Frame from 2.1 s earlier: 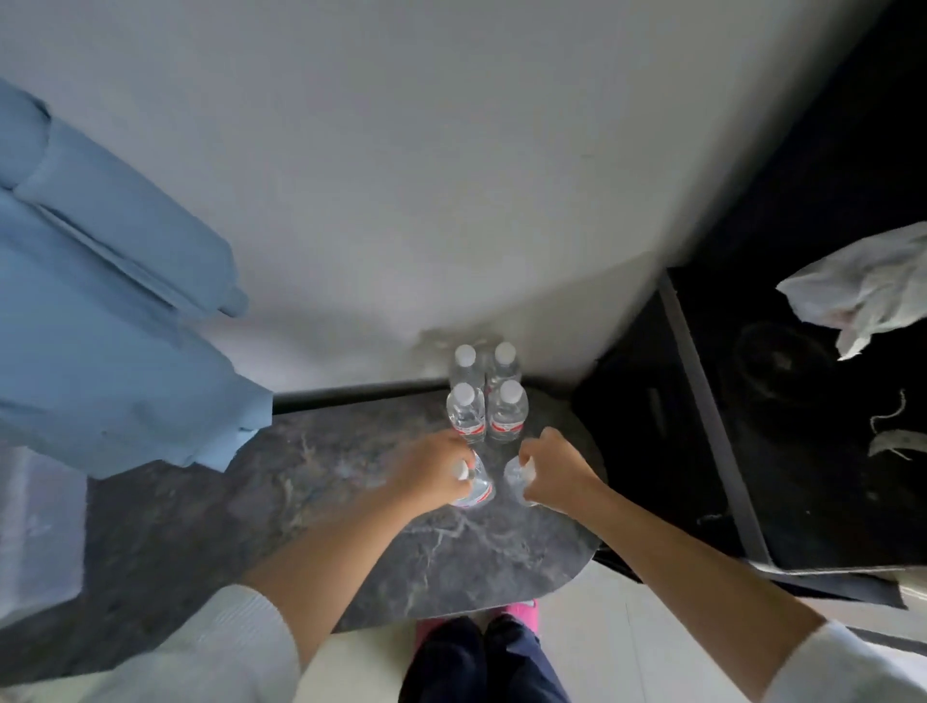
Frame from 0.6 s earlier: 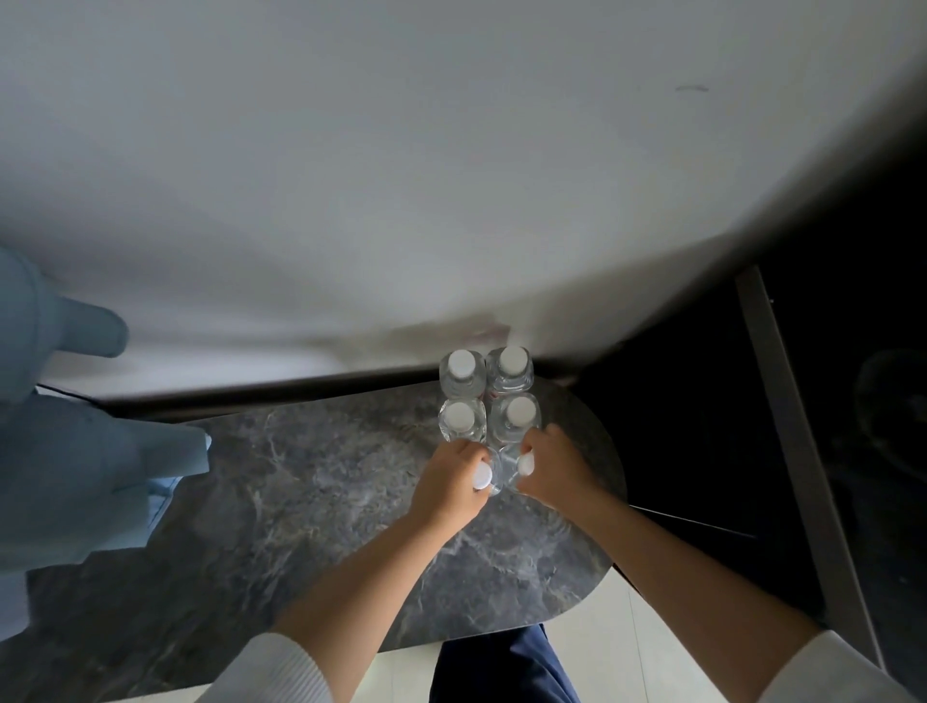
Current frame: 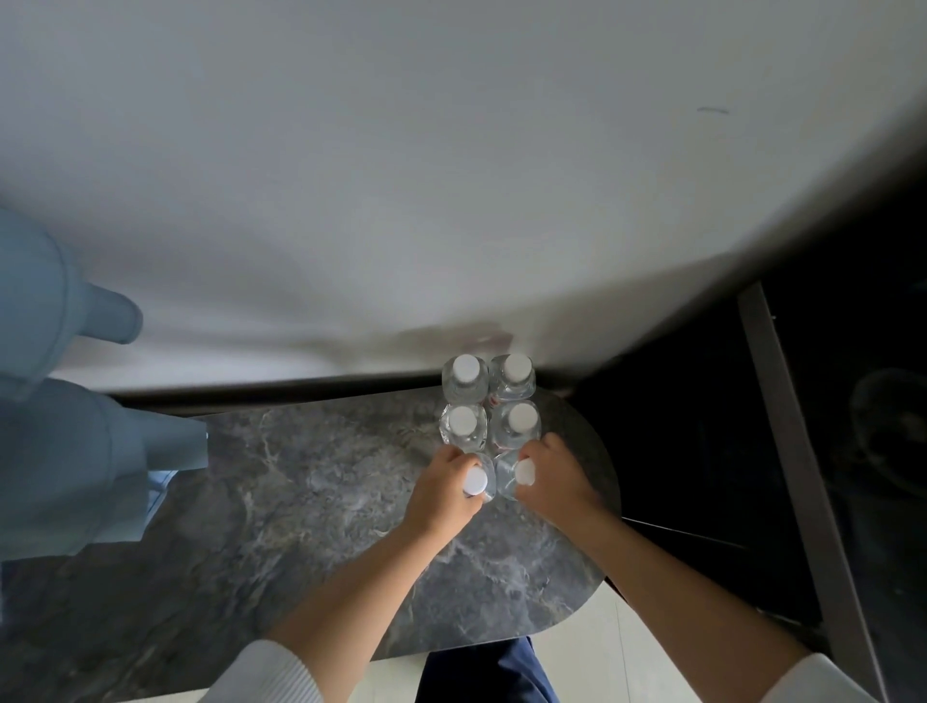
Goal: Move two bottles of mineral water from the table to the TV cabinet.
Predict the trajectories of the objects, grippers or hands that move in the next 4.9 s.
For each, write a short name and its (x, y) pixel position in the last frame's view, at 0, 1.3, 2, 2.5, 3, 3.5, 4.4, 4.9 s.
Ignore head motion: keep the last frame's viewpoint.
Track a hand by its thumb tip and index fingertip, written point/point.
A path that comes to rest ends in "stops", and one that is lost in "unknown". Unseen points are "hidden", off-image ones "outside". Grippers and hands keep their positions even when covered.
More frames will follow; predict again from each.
left hand: (482, 486)/(478, 455) (359, 550)/(347, 516) outside unknown
right hand: (516, 480)/(519, 453) (494, 502)/(472, 466) outside unknown

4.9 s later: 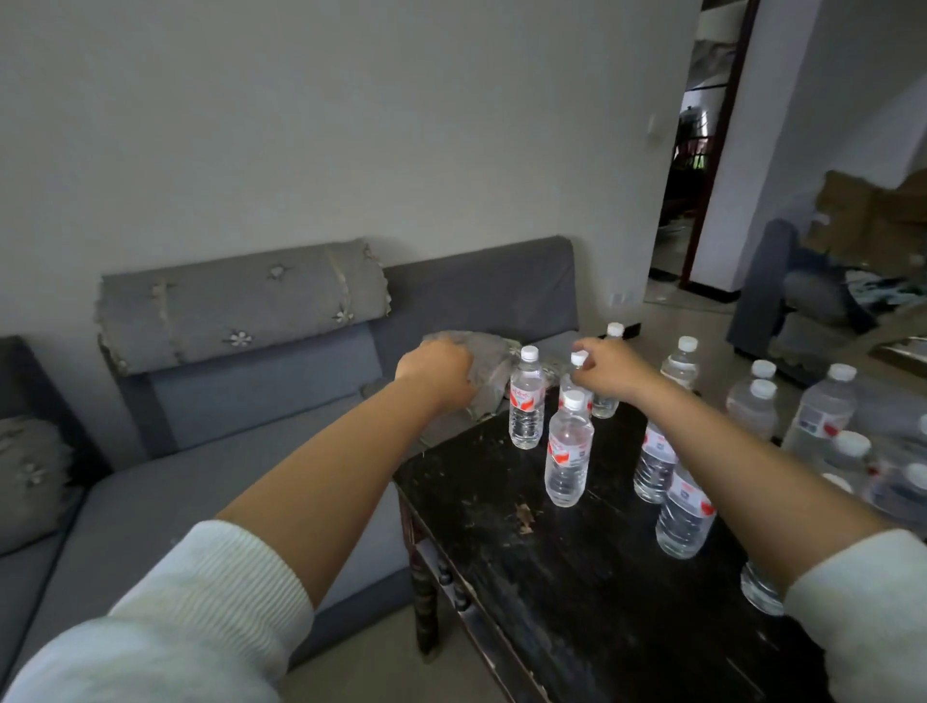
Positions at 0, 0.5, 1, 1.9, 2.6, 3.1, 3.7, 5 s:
clear water bottle with red label: (527, 399) (527, 399) (522, 403) (518, 423) outside hidden hidden hidden
clear water bottle with red label: (568, 449) (559, 448) (565, 453) (541, 469) outside hidden hidden hidden
left hand: (468, 373)/(459, 366) (457, 353)/(463, 348) (526, 368)/(535, 350) (532, 402)/(523, 382) outside unknown
right hand: (572, 377)/(570, 350) (540, 399)/(558, 392) (553, 396)/(573, 393) (528, 442)/(548, 436) outside unknown

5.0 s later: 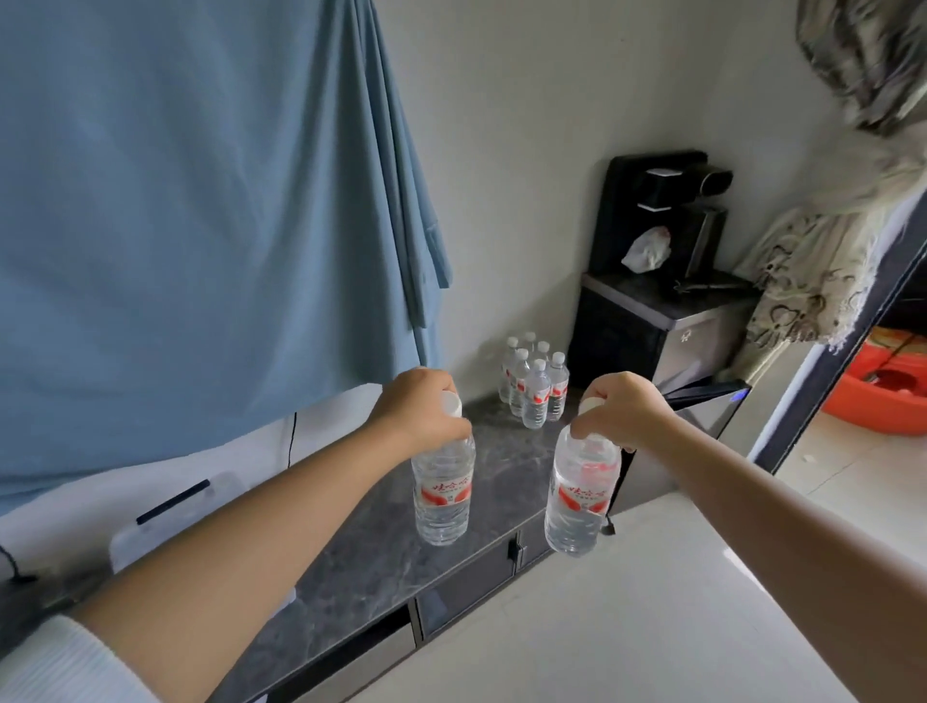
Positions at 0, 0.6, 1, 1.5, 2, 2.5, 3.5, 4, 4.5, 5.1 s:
clear water bottle with red label: (443, 481) (515, 352) (569, 353) (576, 371) (557, 377) (556, 385) (563, 389) (563, 389) hidden hidden
clear water bottle with red label: (582, 486) (597, 363) (622, 355) (606, 361) (573, 370) (569, 377) (580, 373) (580, 373) hidden hidden
left hand: (468, 419)/(456, 404) (528, 321)/(521, 316) (572, 332)/(565, 331) (576, 359)/(566, 358) (557, 375)/(549, 373) (555, 383)/(549, 382) (545, 381)/(531, 381) (460, 403)/(437, 407) outside unknown
right hand: (569, 432)/(575, 421) (600, 341)/(603, 336) (625, 345)/(619, 341) (609, 353)/(601, 356) (583, 370)/(575, 370) (574, 378)/(566, 376) (574, 362)/(563, 363) (482, 351)/(464, 358) (325, 493)/(278, 509) unknown

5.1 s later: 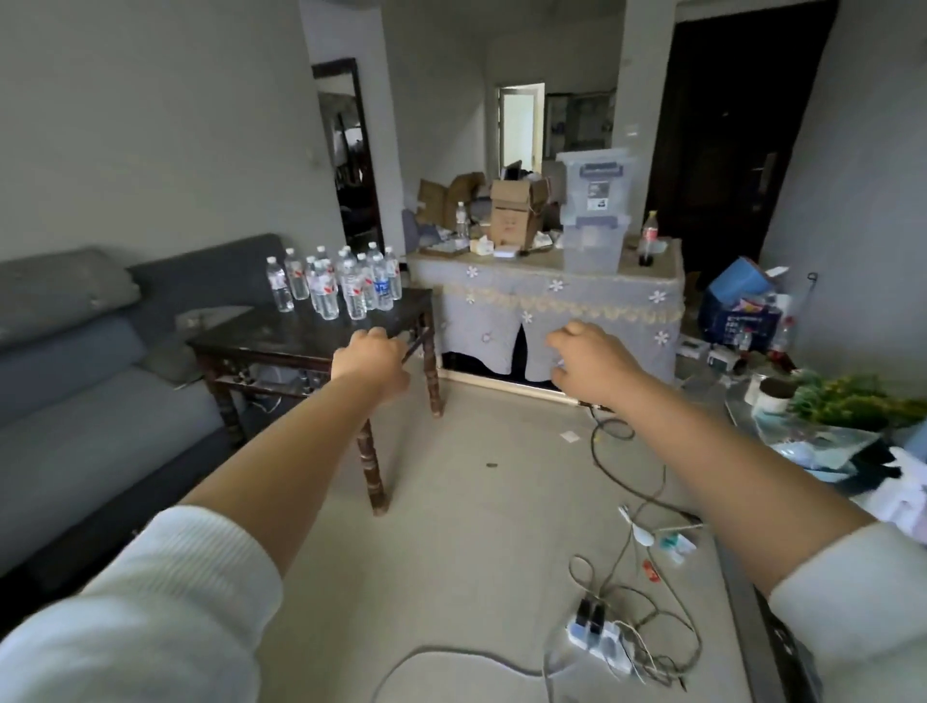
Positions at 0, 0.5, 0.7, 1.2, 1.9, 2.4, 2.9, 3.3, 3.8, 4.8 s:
clear water bottle with red label: (280, 286) (280, 286) (280, 286) (280, 286) (280, 286) (280, 286) (280, 286) (276, 288) (272, 287) (277, 326)
clear water bottle with red label: hidden (314, 285) (314, 285) (314, 285) (314, 285) (314, 285) (314, 285) (310, 287) (301, 283) (252, 344)
left hand: (400, 369)/(399, 349) (316, 296)/(309, 286) (279, 294)/(271, 284) (212, 275)/(206, 270) (221, 254)/(217, 250) (230, 257)/(230, 254) (260, 259)/(264, 255) (274, 264)/(279, 264) (270, 266)/(272, 268) (264, 302)/(267, 298)
right hand: (556, 365)/(551, 344) (428, 275)/(423, 264) (378, 278)/(374, 267) (292, 263)/(292, 259) (288, 242)/(289, 241) (291, 253)/(296, 251) (298, 260)/(307, 260) (304, 267)/(311, 264) (294, 267)/(302, 265) (239, 309)/(250, 312)

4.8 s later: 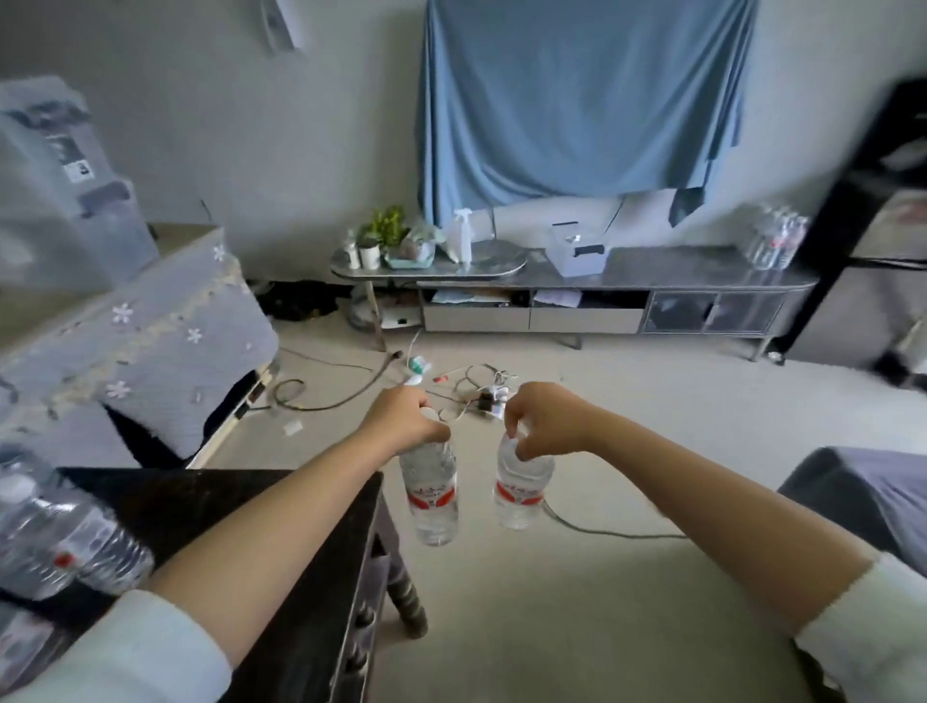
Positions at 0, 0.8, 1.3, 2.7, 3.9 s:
clear water bottle with red label: (430, 486) (585, 314) (621, 236) (766, 179) (795, 224)
clear water bottle with red label: (521, 477) (695, 336) (686, 251) (815, 202) (817, 233)
left hand: (449, 433)/(436, 429) (599, 272)/(594, 265) (636, 210)/(631, 206) (781, 165)/(778, 160) (796, 227)/(796, 214)
right hand: (511, 447)/(503, 433) (699, 299)/(700, 295) (698, 225)/(699, 223) (823, 185)/(824, 187) (826, 225)/(821, 230)

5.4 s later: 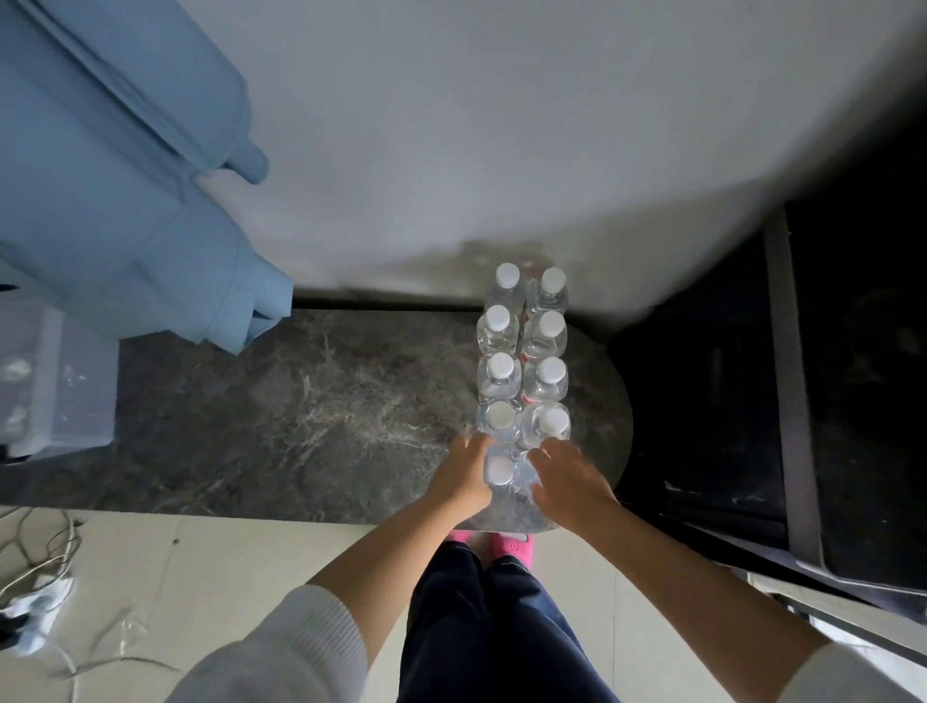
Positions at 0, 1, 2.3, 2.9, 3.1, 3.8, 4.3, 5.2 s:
left hand: (476, 483)/(491, 441) outside unknown
right hand: (534, 475)/(529, 447) outside unknown

